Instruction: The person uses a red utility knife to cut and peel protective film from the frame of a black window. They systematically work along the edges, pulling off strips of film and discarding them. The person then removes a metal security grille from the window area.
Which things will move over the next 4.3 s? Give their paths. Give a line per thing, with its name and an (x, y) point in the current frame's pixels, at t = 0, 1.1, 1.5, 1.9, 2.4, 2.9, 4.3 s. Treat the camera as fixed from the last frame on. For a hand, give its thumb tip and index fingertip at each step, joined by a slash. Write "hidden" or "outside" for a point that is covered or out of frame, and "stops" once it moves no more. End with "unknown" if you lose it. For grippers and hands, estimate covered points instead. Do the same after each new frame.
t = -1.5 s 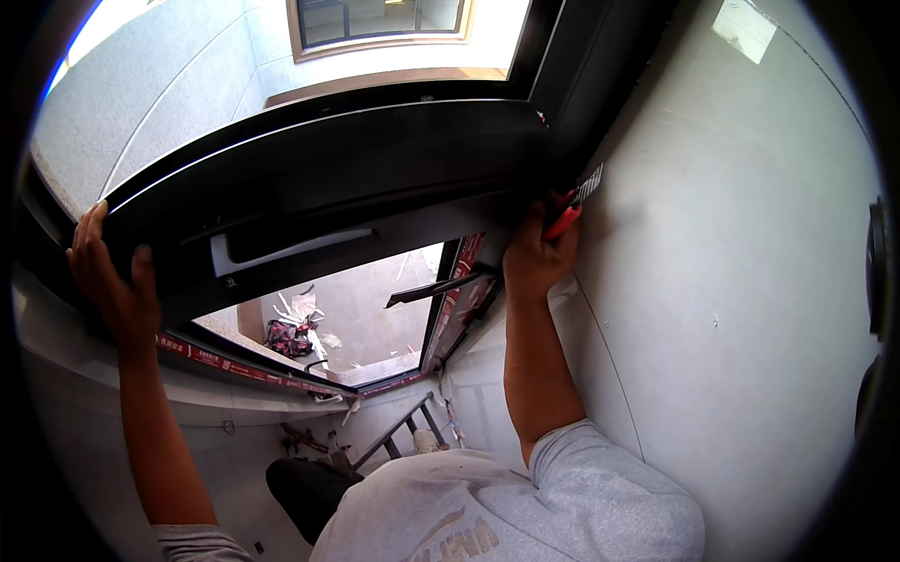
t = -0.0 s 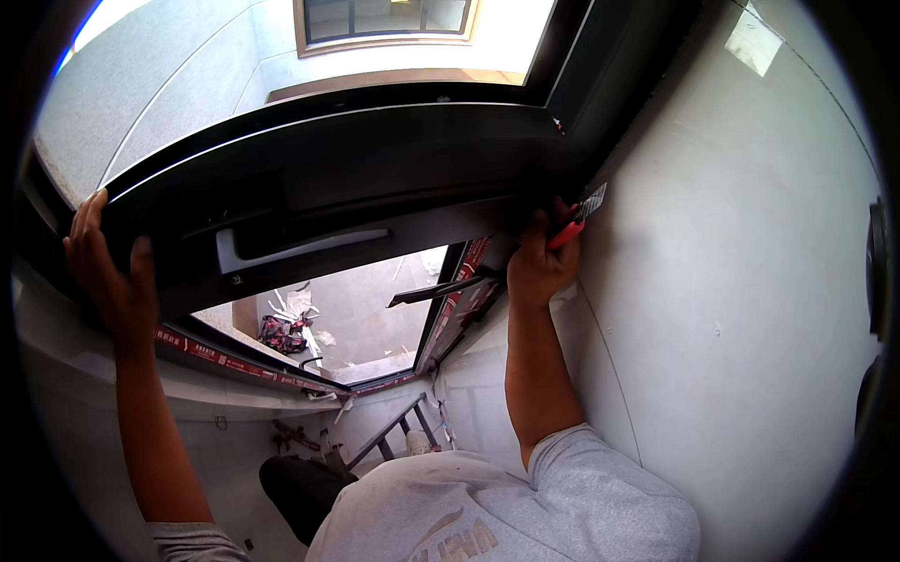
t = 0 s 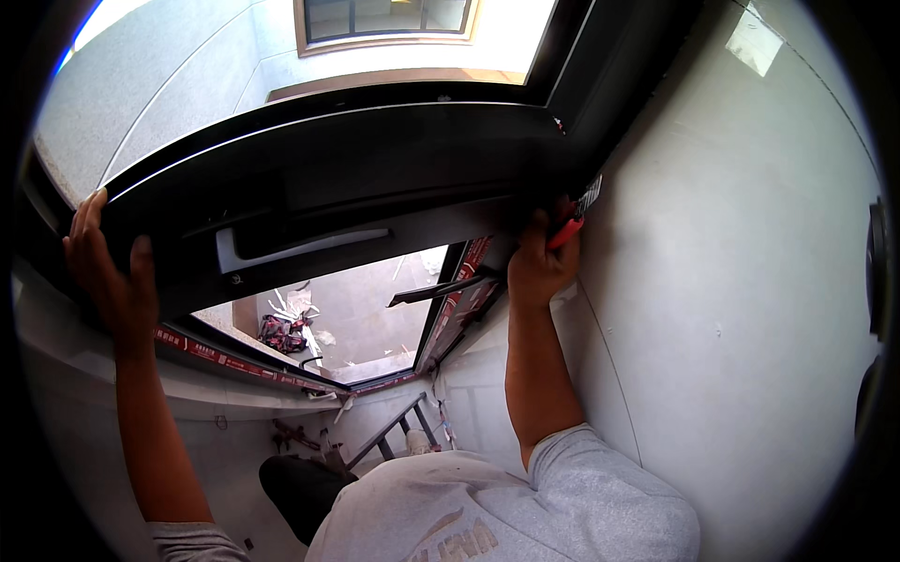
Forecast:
red utility knife: (571, 225) (536, 250) (487, 280) (456, 274) (448, 273) (447, 269) (467, 260)
black window sash with handle: (337, 176) (333, 174) (318, 172) (303, 162) stops
left hand: (139, 232)/(101, 187) (136, 235)/(99, 191) (126, 234)/(94, 194) stops
right hand: (540, 213)/(550, 203) (516, 253)/(521, 237) (471, 283)/(489, 256) (434, 284)/(470, 253) (425, 277)/(473, 246) (421, 275)/(471, 243) (444, 264)/(492, 231)

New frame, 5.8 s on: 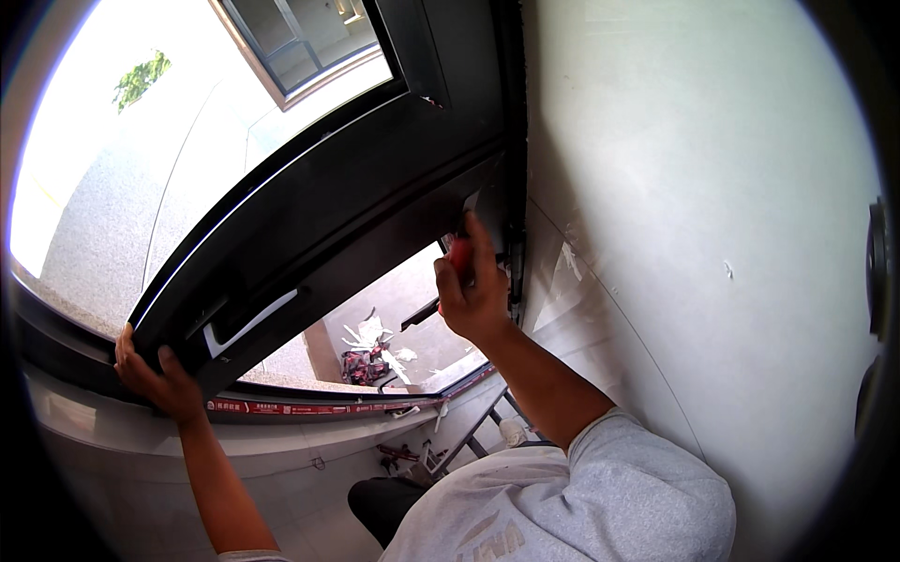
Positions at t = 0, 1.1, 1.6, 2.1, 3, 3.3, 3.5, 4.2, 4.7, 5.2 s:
red utility knife: (460, 251) (467, 249) (468, 249) (475, 242) (477, 239) (480, 233) (480, 232) (503, 267) (468, 286) (463, 260)
right hand: (441, 263)/(472, 214) (452, 261)/(477, 213) (451, 259)/(475, 213) (458, 248)/(484, 200) (462, 248)/(485, 202) (461, 239)/(485, 194) (463, 241)/(488, 196) (483, 255)/(486, 239) (468, 279)/(461, 263) (470, 252)/(462, 233)

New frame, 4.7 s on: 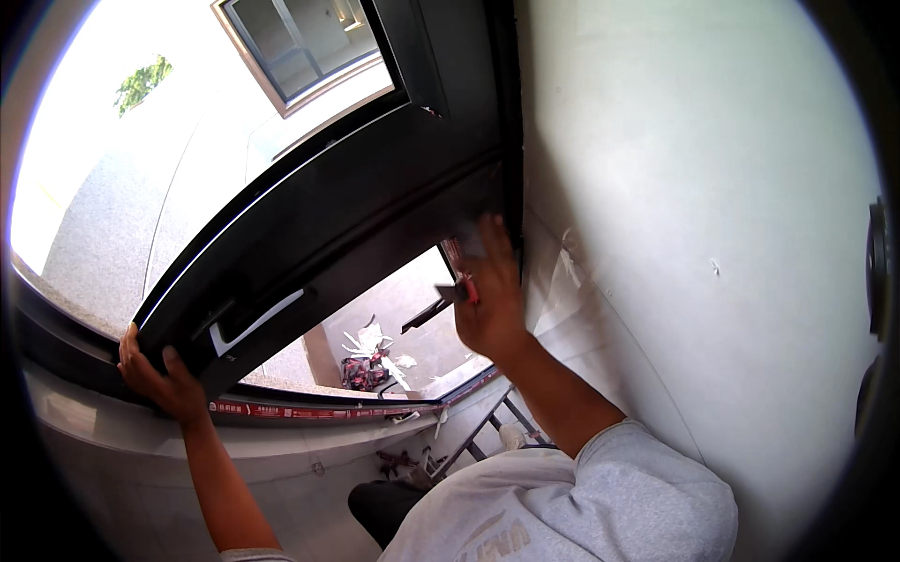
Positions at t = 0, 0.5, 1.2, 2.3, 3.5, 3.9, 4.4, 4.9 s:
red utility knife: (465, 291) (461, 265) (464, 279) (477, 259) (484, 238) (486, 241) (488, 234) (477, 259)
right hand: (466, 284)/(459, 269) (467, 258)/(459, 239) (465, 270)/(457, 248) (474, 248)/(472, 224) (481, 235)/(484, 195) (500, 243)/(486, 195) (498, 236)/(487, 186) (476, 252)/(473, 213)

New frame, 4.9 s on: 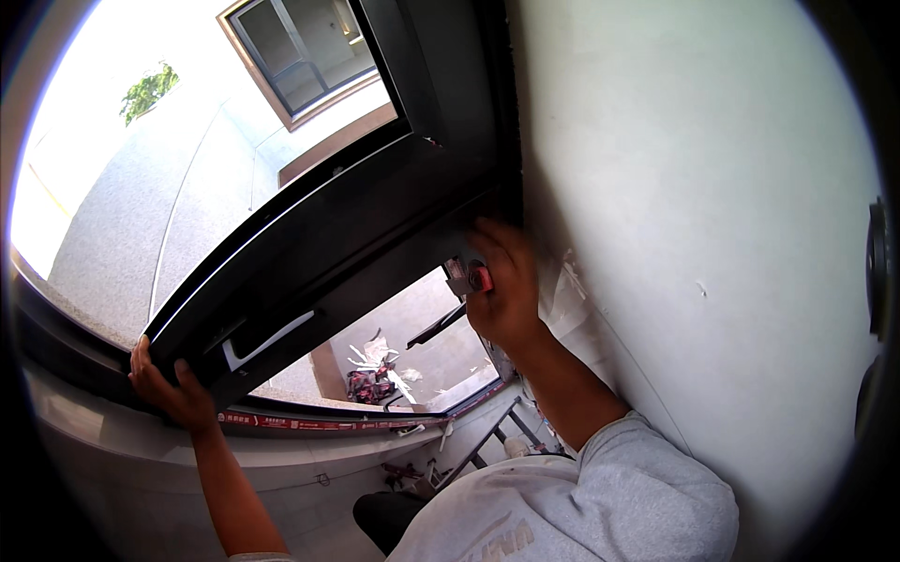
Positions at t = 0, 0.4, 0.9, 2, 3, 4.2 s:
red utility knife: (478, 278) (484, 265) (487, 257) (489, 249) (494, 251) (500, 210)
right hand: (477, 271)/(473, 234) (484, 261)/(482, 222) (486, 256)/(489, 205) (498, 247)/(492, 193) (498, 252)/(491, 202) (478, 205)/(485, 161)

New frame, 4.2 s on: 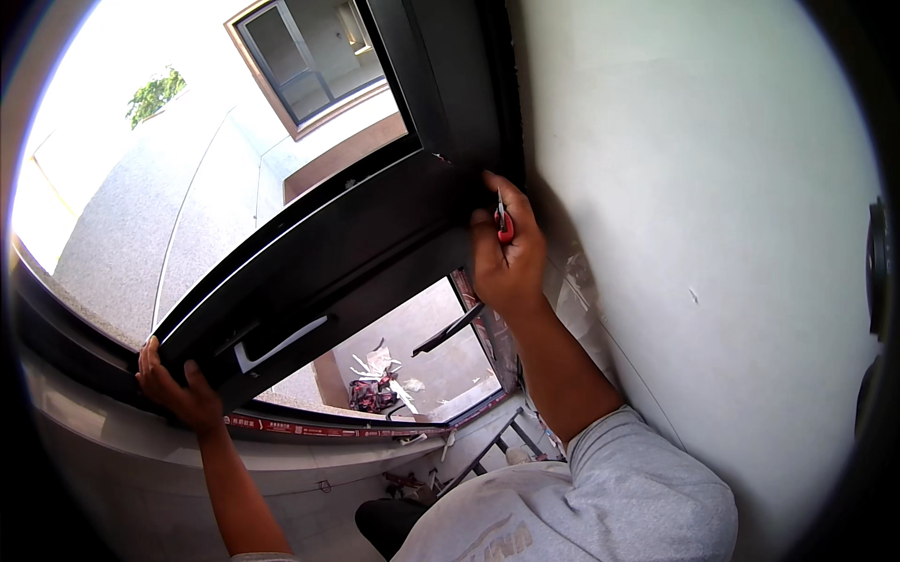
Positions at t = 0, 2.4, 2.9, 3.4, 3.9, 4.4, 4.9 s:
red utility knife: (503, 223) hidden outside outside (567, 515) (563, 491) (512, 436)
black window sash with handle: hidden hidden hidden (250, 210) (255, 273) (246, 280) (281, 203)
black and red protective film strip: (449, 330) outside outside (645, 557) outside stops

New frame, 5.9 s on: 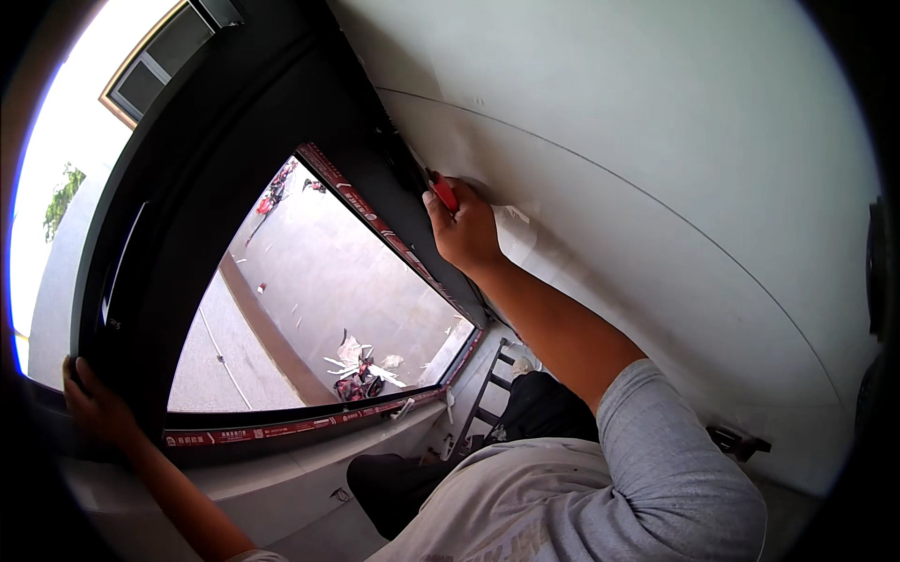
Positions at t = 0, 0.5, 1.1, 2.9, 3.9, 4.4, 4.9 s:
red utility knife: (442, 190) (422, 157) (447, 247) (698, 364) hidden hidden (848, 193)
black window sash with handle: (141, 176) (145, 175) (146, 169) (132, 251) (114, 298) stops
black and red protective film strip: (260, 431) (260, 431) (260, 431) (260, 431) (260, 431) (205, 388) (248, 373)
left hand: (78, 361)/(65, 357) (82, 362)/(68, 355) (84, 358)/(69, 352) (103, 330)/(72, 328) (204, 436)/(207, 425) (184, 422)/(183, 424) (247, 389)/(252, 395)
right hand: (432, 198)/(434, 195) (417, 179)/(415, 172) (454, 256)/(458, 257) (687, 360)/(687, 352) unknown

